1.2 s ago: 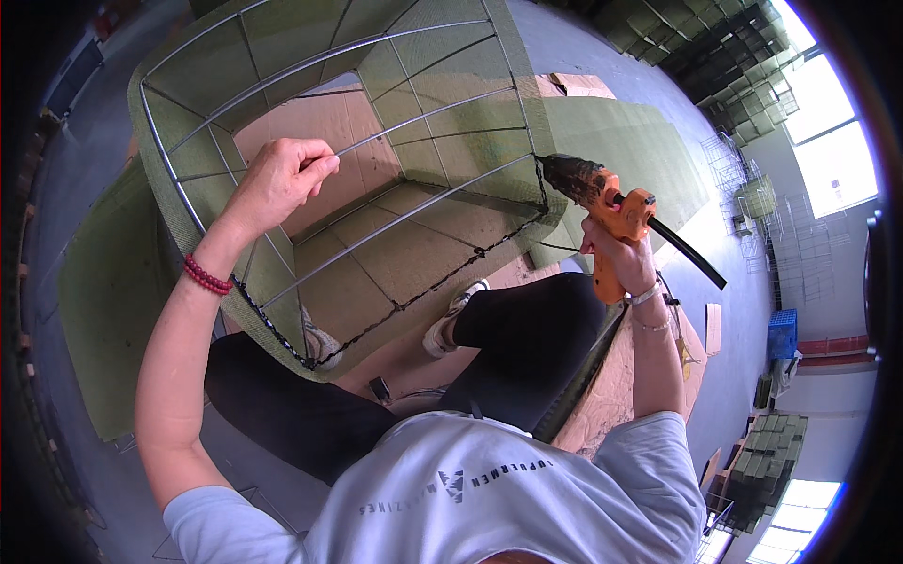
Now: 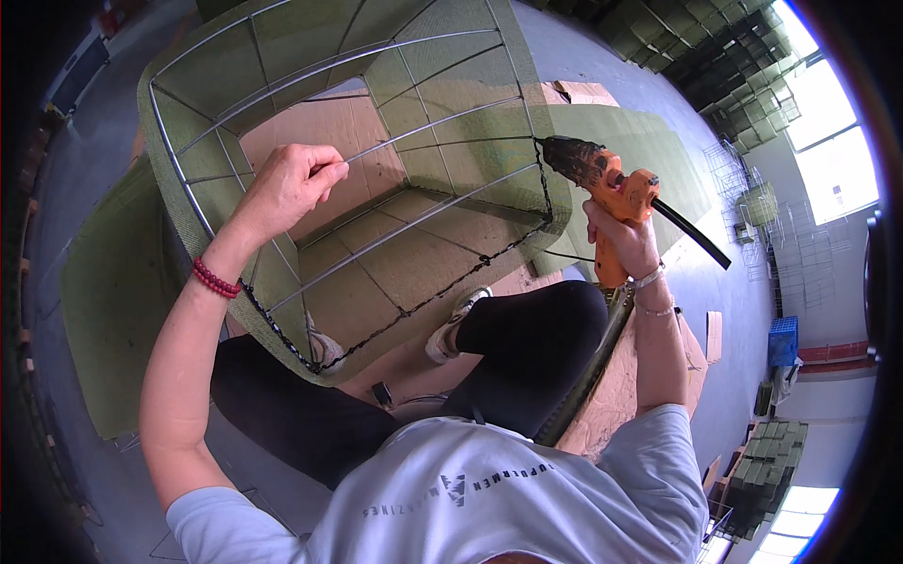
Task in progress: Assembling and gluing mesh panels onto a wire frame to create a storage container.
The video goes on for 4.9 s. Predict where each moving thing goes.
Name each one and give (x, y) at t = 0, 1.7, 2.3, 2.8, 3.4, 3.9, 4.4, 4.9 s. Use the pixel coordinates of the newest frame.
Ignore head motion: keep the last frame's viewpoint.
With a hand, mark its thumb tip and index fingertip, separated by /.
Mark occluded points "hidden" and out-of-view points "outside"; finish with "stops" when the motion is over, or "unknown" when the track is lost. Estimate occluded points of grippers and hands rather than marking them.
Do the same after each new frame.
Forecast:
orange hot glue gun: (611, 190) (602, 154) (601, 150) (599, 149) (606, 165) (612, 187) (611, 197) (613, 196)
right hand: (586, 208)/(589, 201) (579, 170)/(581, 167) (578, 165)/(577, 158) (577, 164)/(577, 160) (587, 179)/(582, 179) (591, 200)/(590, 200) (590, 212)/(589, 209) (594, 210)/(592, 209)

